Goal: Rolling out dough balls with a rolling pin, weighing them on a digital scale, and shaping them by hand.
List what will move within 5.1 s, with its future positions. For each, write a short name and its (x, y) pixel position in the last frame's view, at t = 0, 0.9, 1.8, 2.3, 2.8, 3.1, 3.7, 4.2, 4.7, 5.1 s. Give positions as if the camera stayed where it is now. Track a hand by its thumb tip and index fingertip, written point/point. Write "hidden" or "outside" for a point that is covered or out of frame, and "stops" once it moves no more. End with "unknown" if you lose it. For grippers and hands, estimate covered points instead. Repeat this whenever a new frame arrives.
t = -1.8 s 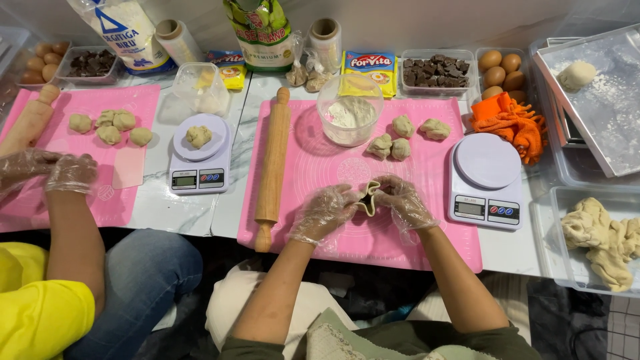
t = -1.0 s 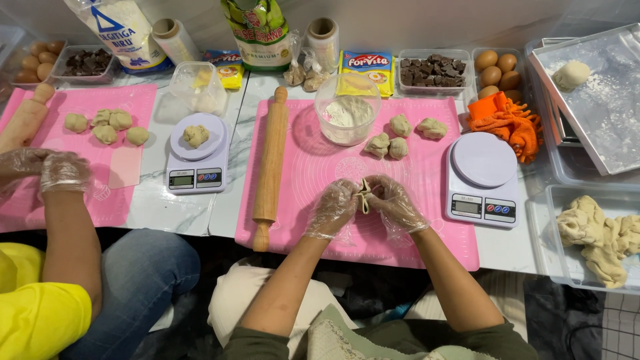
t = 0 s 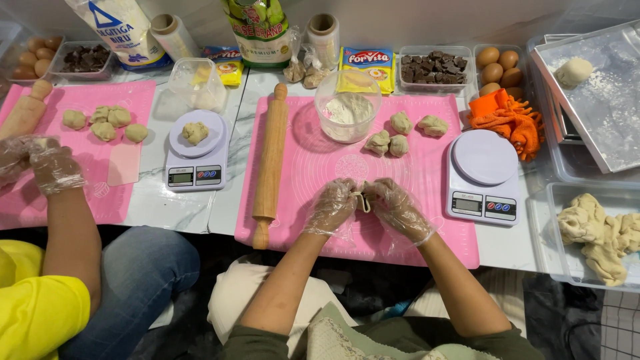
chocolate-filled dough ball: (362, 199) (361, 201) (361, 198) (358, 199) (362, 200) (363, 199) (362, 182) (362, 184) (368, 181) (370, 186)
left hand: (353, 199)/(355, 196) (359, 199)/(360, 193) (354, 198)/(356, 194) (360, 215)/(358, 193) (361, 206)/(358, 197) (360, 207)/(357, 205) (352, 194)/(354, 188) (361, 190)/(362, 183) (362, 194)/(362, 186) (368, 200)/(363, 190)
right hand: (372, 202)/(366, 190) (362, 202)/(362, 191) (369, 193)/(364, 186) (367, 201)/(361, 193) (373, 203)/(367, 189) (368, 204)/(364, 194) (373, 186)/(370, 183) (369, 188)/(362, 183) (372, 192)/(367, 185) (376, 198)/(374, 186)

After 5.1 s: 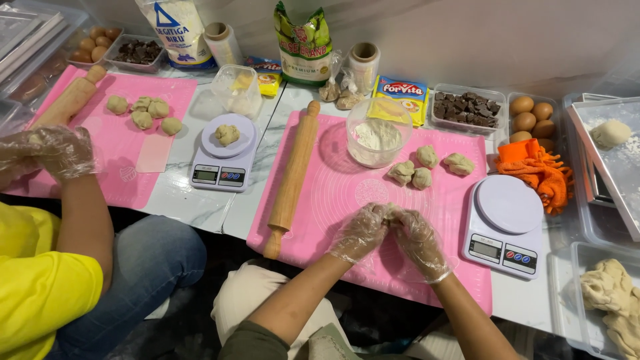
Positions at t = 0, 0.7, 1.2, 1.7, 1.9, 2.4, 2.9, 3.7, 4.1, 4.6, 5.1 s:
chocolate-filled dough ball: (389, 215) (389, 212) (385, 208) (383, 214) (385, 214) (384, 209) (370, 215) (365, 207) (367, 206) (364, 205) (367, 201)
left hand: (386, 229)/(382, 219) (383, 222)/(387, 219) (389, 221)/(391, 220) (369, 196)/(368, 196) (373, 203)/(377, 199) (377, 206)/(377, 200) (374, 187)/(382, 204) (372, 193)/(379, 200) (372, 192)/(378, 192) (364, 181)/(377, 192) (367, 184)/(377, 193)
right hand: (394, 229)/(393, 216) (390, 223)/(387, 218) (386, 216)/(385, 212) (405, 215)/(402, 211) (393, 225)/(399, 216) (378, 219)/(383, 215) (378, 223)/(379, 219) (369, 214)/(372, 207) (368, 217)/(368, 210) (367, 214)/(364, 210) (367, 209)/(365, 208)

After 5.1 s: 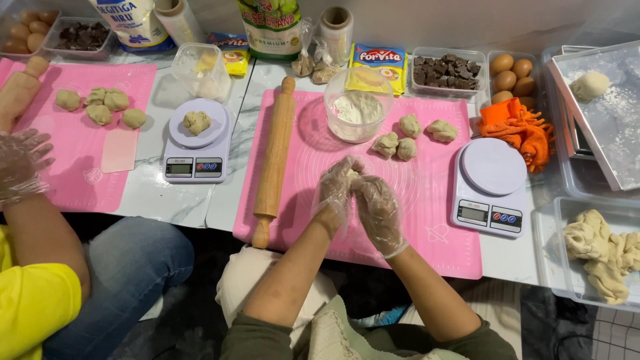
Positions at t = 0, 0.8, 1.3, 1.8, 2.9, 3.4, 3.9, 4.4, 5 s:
chocolate-filled dough ball: (353, 178) (366, 182) (364, 178) (367, 182) (367, 182) (367, 182) (367, 182) (363, 183) hidden
left hand: (351, 160)/(362, 169) (342, 173)/(358, 170) (354, 164)/(373, 161) (311, 153)/(309, 142) (281, 142)/(312, 142) (275, 148)/(309, 147) (278, 151)/(312, 148) (286, 152)/(318, 152) (341, 166)/(358, 173)
right hand: (353, 187)/(352, 185) (391, 171)/(386, 161) (363, 190)/(374, 163) (364, 94)/(364, 86) (361, 144)/(368, 138) (368, 152)/(361, 147) (361, 163)/(364, 160) (349, 192)/(356, 173) (353, 179)/(352, 172)

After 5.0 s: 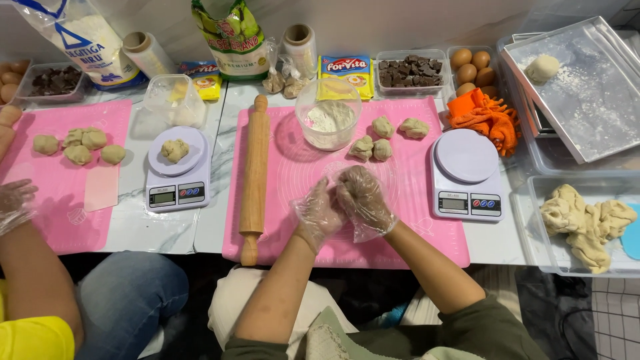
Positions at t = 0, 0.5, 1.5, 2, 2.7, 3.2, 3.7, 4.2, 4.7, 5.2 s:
chocolate-filled dough ball: hidden hidden (339, 196) (340, 193) (359, 194) (349, 197) (350, 210) (360, 197) (364, 187) (355, 195)
left hand: (323, 176)/(341, 180) (329, 179)/(336, 182) (334, 168)/(338, 183) (334, 173)/(345, 162) (341, 197)/(353, 186) (336, 191)/(346, 179) (277, 177)/(299, 164) (277, 180)/(302, 170) (275, 180)/(301, 172) (322, 190)/(334, 177)
right hand: (333, 187)/(332, 181) (340, 194)/(333, 179) (384, 183)/(375, 173) (333, 207)/(342, 182) (376, 184)/(364, 172) (363, 190)/(360, 174) (336, 221)/(338, 205) (345, 210)/(349, 184) (355, 195)/(363, 176) (382, 180)/(367, 167)

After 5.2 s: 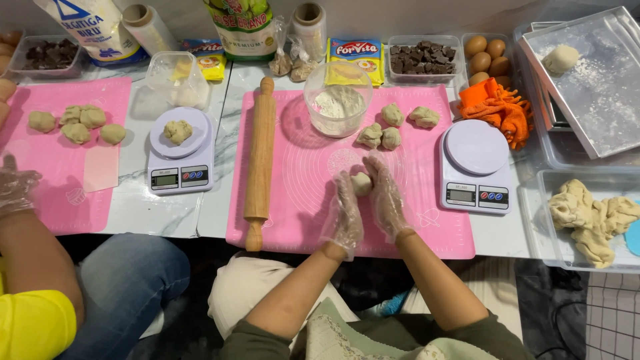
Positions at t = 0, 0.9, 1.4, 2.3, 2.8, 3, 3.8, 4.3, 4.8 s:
chocolate-filled dough ball: (361, 183) (366, 170) hidden hidden (366, 187) (367, 186) (370, 183) (375, 181) (378, 179)
left hand: (329, 177)/(340, 163) (301, 170)/(323, 159) (332, 168)/(347, 164) (299, 169)/(317, 159) (306, 163)/(323, 159) (312, 162)/(326, 160) (344, 172)/(352, 165) (307, 161)/(325, 155) (319, 162)/(334, 158)
right hand: (389, 168)/(373, 155) (363, 174)/(371, 161) (353, 181)/(359, 160) (346, 203)/(342, 174) (355, 209)/(354, 181) (363, 188)/(370, 160) (373, 178)/(381, 159) (365, 184)/(371, 167) (374, 185)/(387, 176)

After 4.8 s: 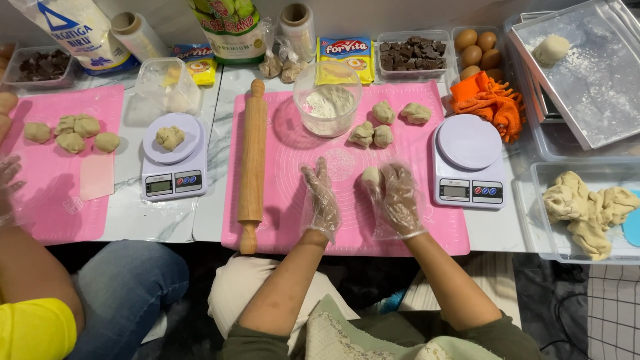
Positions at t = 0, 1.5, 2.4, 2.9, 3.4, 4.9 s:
chocolate-filled dough ball: (372, 177) (359, 176) hidden hidden (355, 178) hidden
left hand: (308, 163)/(324, 158) (358, 186)/(355, 165) (348, 169)/(350, 155) (355, 166)/(364, 162) (342, 168)/(350, 159) (350, 173)/(356, 161)
right hand: (368, 183)/(380, 174) (356, 187)/(361, 168) (361, 159)/(350, 158) (362, 166)/(356, 155) (362, 172)/(357, 159) (370, 167)/(359, 154)

